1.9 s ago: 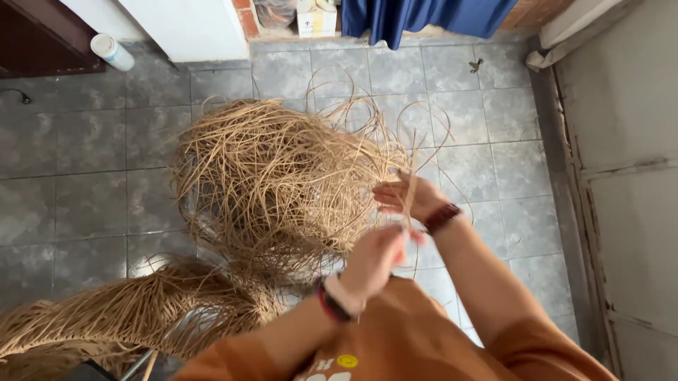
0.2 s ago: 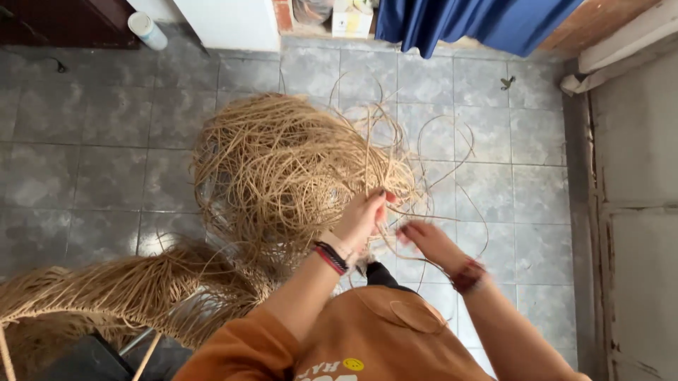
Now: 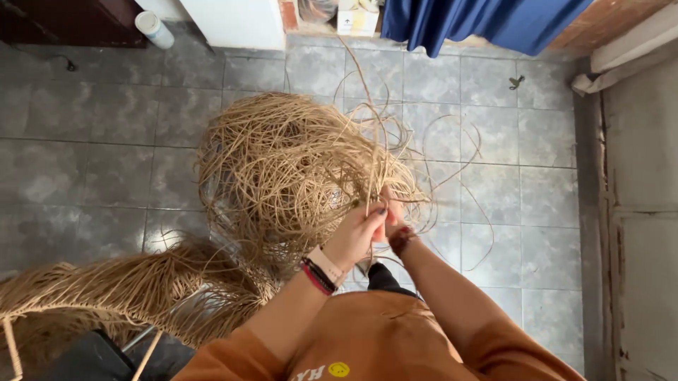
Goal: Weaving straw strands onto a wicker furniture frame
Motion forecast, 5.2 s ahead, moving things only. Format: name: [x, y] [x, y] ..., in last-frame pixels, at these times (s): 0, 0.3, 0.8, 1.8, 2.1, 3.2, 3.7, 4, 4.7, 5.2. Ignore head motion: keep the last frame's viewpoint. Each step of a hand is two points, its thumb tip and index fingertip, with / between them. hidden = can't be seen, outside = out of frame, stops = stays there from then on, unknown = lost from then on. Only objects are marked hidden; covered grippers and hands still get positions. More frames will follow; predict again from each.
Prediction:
tan straw strand: [371, 199] [398, 180] [401, 182] [413, 167] [410, 160] [401, 211] [376, 272] [359, 293] [308, 342] outside
left hand: [387, 209]/[388, 234] [300, 192]/[306, 195] [318, 165]/[324, 164] [369, 193]/[366, 185] [309, 187]/[309, 185] [391, 265]/[402, 270] [293, 229]/[314, 233] [321, 284]/[355, 256] [247, 338]/[278, 348] outside
right hand: [370, 209]/[377, 190] [394, 192]/[393, 189] [399, 182]/[402, 173] [422, 162]/[412, 173] [433, 143]/[420, 158] [413, 187]/[390, 189] [396, 263]/[391, 273] [380, 293]/[365, 298] [343, 328]/[339, 345] [369, 338]/[371, 321]

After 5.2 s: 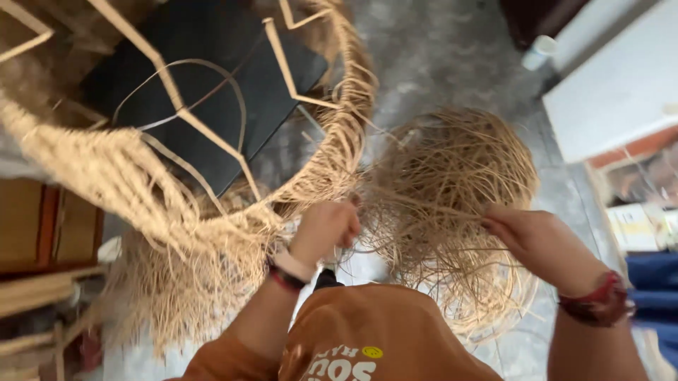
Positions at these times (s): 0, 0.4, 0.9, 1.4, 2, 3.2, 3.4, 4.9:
tan straw strand: [424, 206] [330, 253] [244, 236] [198, 220] [181, 191] [191, 174] [190, 175] [171, 137]
left hand: [354, 206]/[362, 220] [333, 261]/[298, 211] [200, 288]/[204, 261] [186, 254]/[158, 230] [199, 214]/[165, 190] [157, 216]/[160, 206] [148, 220]/[151, 213] [209, 140]/[207, 142]
right hand: [484, 227]/[489, 230] [329, 243]/[337, 242] [274, 218]/[284, 222] [224, 203]/[228, 203] [186, 184]/[194, 184] [228, 133]/[222, 141] [230, 134]/[221, 141] [177, 121]/[165, 116]

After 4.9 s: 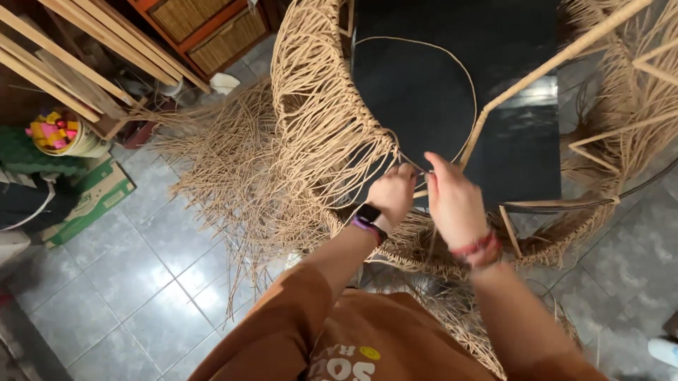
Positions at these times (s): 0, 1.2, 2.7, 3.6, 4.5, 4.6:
tan straw strand: [400, 159] [410, 207] [395, 198] stops
left hand: [415, 182]/[411, 179] [405, 238]/[398, 238] [392, 238]/[398, 249] [389, 237]/[390, 249] [387, 225]/[390, 231] [366, 254]/[355, 256]
right hand: [432, 178]/[429, 162] [416, 214]/[411, 211] [398, 204]/[388, 194] [398, 203]/[386, 193] [391, 205]/[382, 192] [391, 206]/[379, 195]

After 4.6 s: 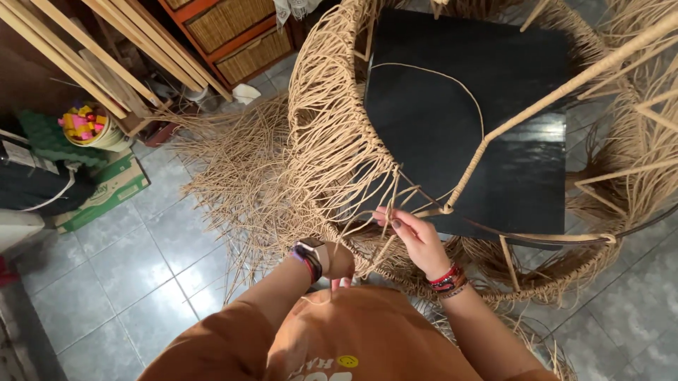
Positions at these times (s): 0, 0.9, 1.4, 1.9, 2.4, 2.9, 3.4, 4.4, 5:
tan straw strand: [390, 214] [405, 206] [417, 183] [404, 208] [381, 177] hidden hidden hidden hidden
left hand: [362, 268]/[351, 269] [405, 181]/[408, 191] [429, 122]/[425, 128] [380, 213]/[391, 217] [370, 203]/[378, 191] [329, 235]/[313, 234] outside outside outside
right hand: [388, 222]/[378, 211] [414, 229]/[408, 212] [416, 246]/[403, 247] [384, 247]/[380, 253] [397, 174]/[399, 169] [414, 257]/[423, 230] outside outside outside

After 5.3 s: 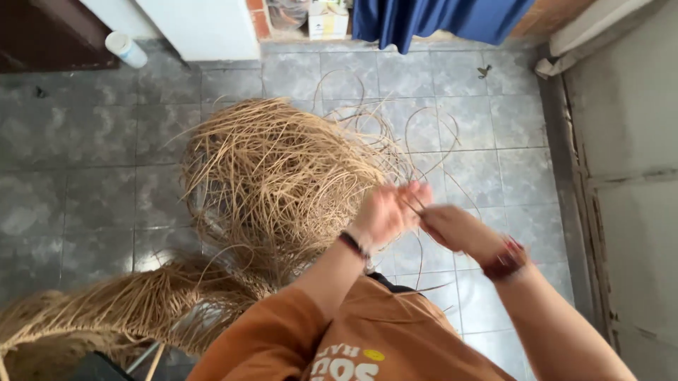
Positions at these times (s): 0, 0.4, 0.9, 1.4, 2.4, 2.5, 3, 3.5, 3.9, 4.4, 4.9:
tan straw strand: [413, 208] [421, 207] [444, 207] [442, 196] [442, 196] [447, 202] [419, 203] [402, 203] [405, 201] [401, 190] [434, 136]
left hand: [399, 184]/[418, 188] [424, 164]/[433, 173] [433, 238]/[432, 244] [427, 128]/[439, 135] [439, 198]/[444, 203] [458, 220]/[457, 221] [375, 205]/[385, 211] [373, 215]/[365, 199] [386, 213]/[380, 213] [387, 162]/[386, 166] [334, 172]/[321, 161]
right hand: [426, 224]/[430, 229] [455, 199]/[435, 220] [424, 170]/[419, 177] [500, 207]/[495, 224] [454, 196]/[434, 213] [429, 179]/[412, 199] [421, 207]/[412, 210] [415, 207]/[404, 212] [424, 207]/[415, 214] [414, 198]/[409, 203] [457, 144]/[446, 151]

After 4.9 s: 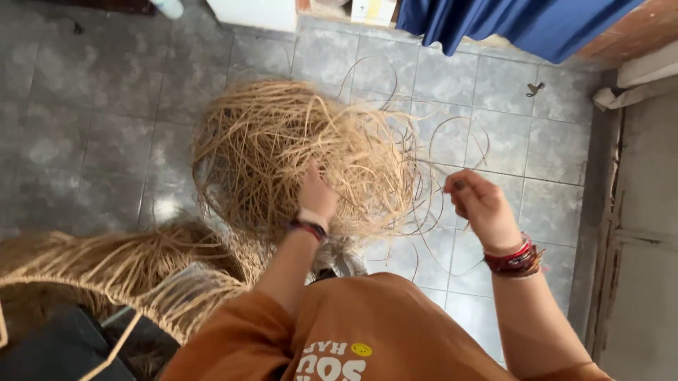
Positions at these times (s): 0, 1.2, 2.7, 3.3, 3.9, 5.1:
tan straw strand: [436, 169] [428, 248] [566, 303] [585, 294] [534, 263] outside
left hand: [328, 179]/[318, 164] [418, 198]/[431, 205] [513, 270]/[536, 267] [491, 282]/[494, 281] [406, 280]/[401, 282] outside
right hand: [459, 184]/[445, 188] [449, 256]/[444, 268] [617, 340]/[596, 335] [666, 330]/[653, 325] [672, 281]/[677, 290] outside

